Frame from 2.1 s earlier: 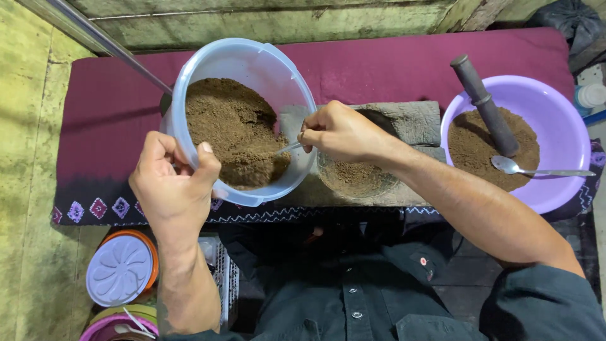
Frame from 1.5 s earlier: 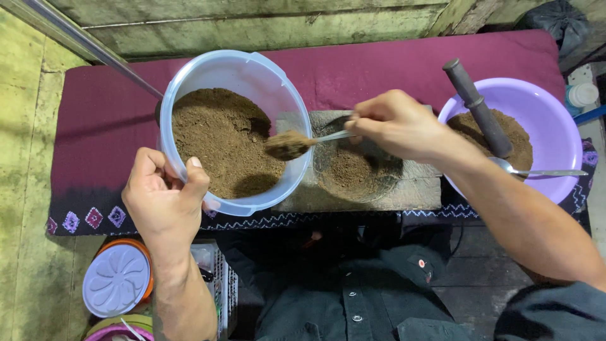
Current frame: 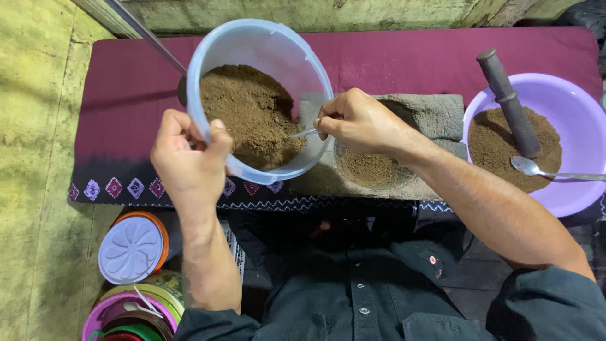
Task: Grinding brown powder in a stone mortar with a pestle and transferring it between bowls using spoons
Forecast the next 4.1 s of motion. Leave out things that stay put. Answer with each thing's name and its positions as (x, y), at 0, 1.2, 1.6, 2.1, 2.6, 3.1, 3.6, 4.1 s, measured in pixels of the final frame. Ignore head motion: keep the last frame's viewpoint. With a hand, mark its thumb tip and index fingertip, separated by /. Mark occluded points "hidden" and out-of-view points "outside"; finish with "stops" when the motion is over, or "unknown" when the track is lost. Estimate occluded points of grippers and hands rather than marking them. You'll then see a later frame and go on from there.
translucent blue plastic container: (259, 101) (243, 103) (234, 123) (237, 140) stops
small metal spoon: (303, 134) (327, 123) (396, 134) (387, 172) (389, 155) (393, 151) hidden hidden
left hand: (218, 124)/(203, 140) (192, 130)/(186, 143) (189, 155)/(185, 169) (208, 170)/(204, 181) (208, 171)/(204, 181) (199, 173)/(196, 182) (193, 168)/(192, 163) (265, 136)/(273, 140)
right hand: (326, 131)/(325, 146) (350, 113)/(352, 132) (424, 135)/(428, 150) (404, 177)/(405, 174) (409, 167)/(409, 161) (415, 162)/(423, 159) (367, 143)/(377, 155) (271, 136)/(275, 125)

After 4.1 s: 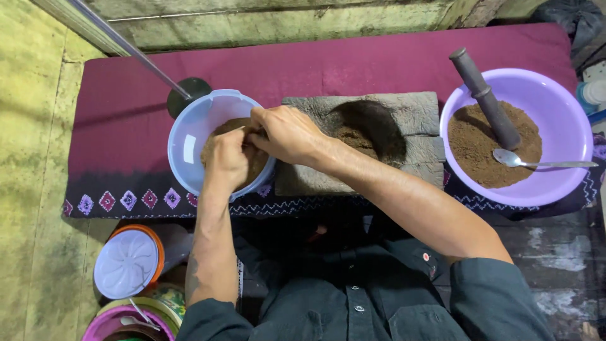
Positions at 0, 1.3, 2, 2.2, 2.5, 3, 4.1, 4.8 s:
small metal spoon: hidden (344, 153) (341, 141) (342, 164) (341, 163) (349, 158) (344, 126) (329, 143)
dark cylindrical pestle: (485, 99) (485, 99) (485, 99) (480, 85) (472, 82) (482, 86) (396, 156) (392, 171)
left hand: (249, 138)/(258, 142) (346, 152)/(352, 151) (341, 144)/(342, 141) (341, 164)/(340, 162) (339, 164)/(341, 162) (348, 161)/(351, 155) (343, 133)/(344, 131) (327, 152)/(326, 151)
right hand: (255, 138)/(259, 128) (365, 218)/(369, 214) (386, 144)/(383, 137) (461, 75)/(476, 64) (454, 75)/(479, 51) (475, 69)/(484, 61) (394, 140)/(403, 153) (389, 157)/(395, 175)

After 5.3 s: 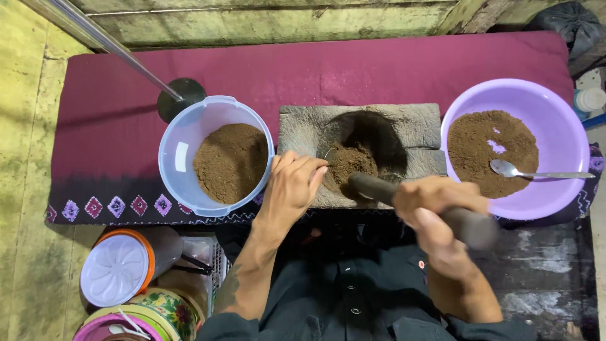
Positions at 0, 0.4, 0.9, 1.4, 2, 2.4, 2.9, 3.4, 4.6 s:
small metal spoon: (327, 157) (325, 159) (324, 158) (328, 156) (331, 153) (323, 153) (332, 162) (345, 153) (331, 151)
dark cylindrical pestle: (415, 206) (423, 201) (407, 187) (390, 211) (376, 215) (391, 201) (404, 193) (441, 219) (415, 207)
left hand: (326, 171)/(326, 167) (325, 166)/(322, 160) (325, 172)/(320, 165) (328, 165)/(315, 175) (331, 158)/(318, 168) (324, 160)/(310, 171) (331, 171)/(314, 181) (332, 150)/(328, 158) (320, 148)/(317, 158)
right hand: (416, 211)/(431, 225) (424, 215)/(429, 228) (396, 200)/(403, 207) (392, 208)/(416, 224) (365, 230)/(379, 244) (400, 212)/(404, 226) (412, 196)/(418, 209) (448, 237)/(457, 241) (412, 216)/(423, 232)

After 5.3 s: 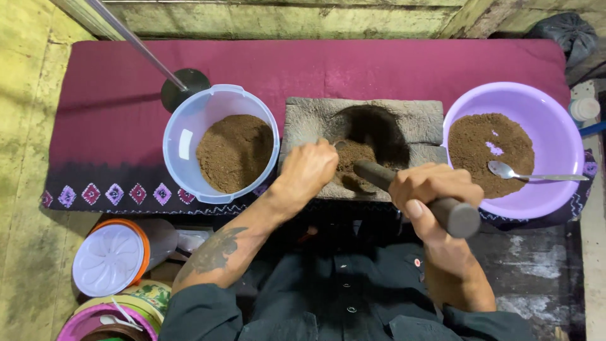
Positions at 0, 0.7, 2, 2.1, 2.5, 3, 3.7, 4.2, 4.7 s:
small metal spoon: (336, 146) (327, 141) (329, 141) (329, 140) (326, 142) (326, 142) (342, 129) (337, 155) (324, 149)
dark cylindrical pestle: (411, 191) (446, 191) (436, 193) (432, 195) (404, 193) (373, 192) (399, 206) (467, 194) (423, 185)
left hand: (326, 154)/(322, 162) (315, 153)/(313, 151) (316, 152)/(318, 149) (317, 151)/(314, 151) (315, 152)/(317, 149) (315, 153)/(315, 151) (327, 135)/(328, 140) (318, 164)/(322, 164) (311, 159)/(311, 158)
right hand: (401, 202)/(411, 221) (463, 199)/(467, 217) (442, 203)/(441, 220) (434, 202)/(441, 217) (406, 200)/(410, 218) (365, 200)/(374, 215) (408, 229)/(415, 234) (482, 214)/(481, 225) (432, 184)/(435, 203)

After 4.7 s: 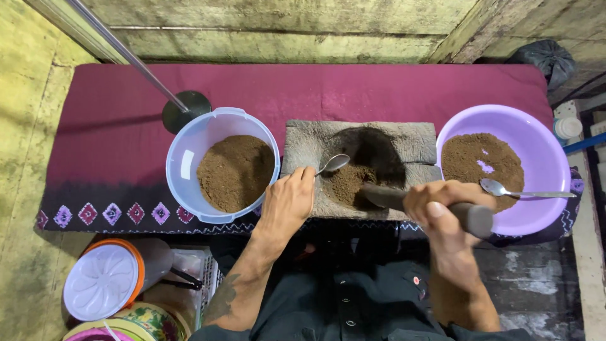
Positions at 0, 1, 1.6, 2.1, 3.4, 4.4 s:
small metal spoon: (323, 170) (325, 166) (353, 176) (323, 169) (339, 151) (321, 167)
dark cylindrical pestle: (420, 207) (371, 212) (472, 225) (416, 200) (417, 224) (417, 207)
left hand: (311, 180)/(310, 178) (308, 175)/(312, 175) (335, 179)/(337, 180) (304, 185)/(309, 178) (328, 162)/(328, 166) (304, 175)/(309, 176)
right hand: (429, 206)/(433, 223) (363, 228)/(374, 237) (485, 254)/(482, 258) (415, 211)/(419, 225) (420, 242)/(425, 255) (421, 213)/(424, 226)

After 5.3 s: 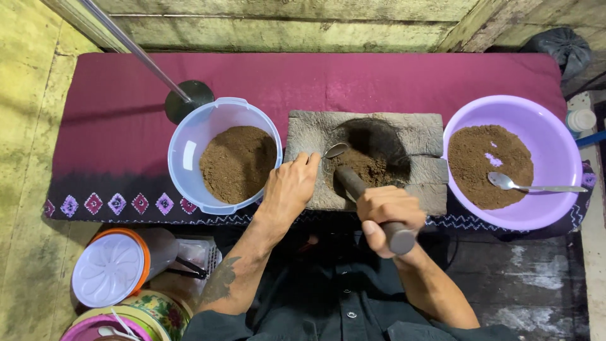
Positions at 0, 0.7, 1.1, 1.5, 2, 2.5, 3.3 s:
small metal spoon: (325, 155) (356, 162) (332, 161) (328, 164) (326, 162) (328, 148) (344, 166)
dark cylindrical pestle: (372, 205) (470, 222) (406, 197) (424, 211) (415, 215) (402, 215) (459, 220)
left hand: (308, 167)/(313, 166) (338, 162)/(344, 162) (316, 174)/(317, 172) (317, 172)/(317, 171) (314, 170)/(315, 171) (314, 163)/(316, 165) (327, 167)/(330, 169)
right hand: (361, 219)/(367, 232) (475, 250)/(477, 254) (398, 208)/(406, 223) (417, 220)/(428, 240) (417, 221)/(424, 236) (413, 231)/(416, 240) (466, 248)/(469, 253)

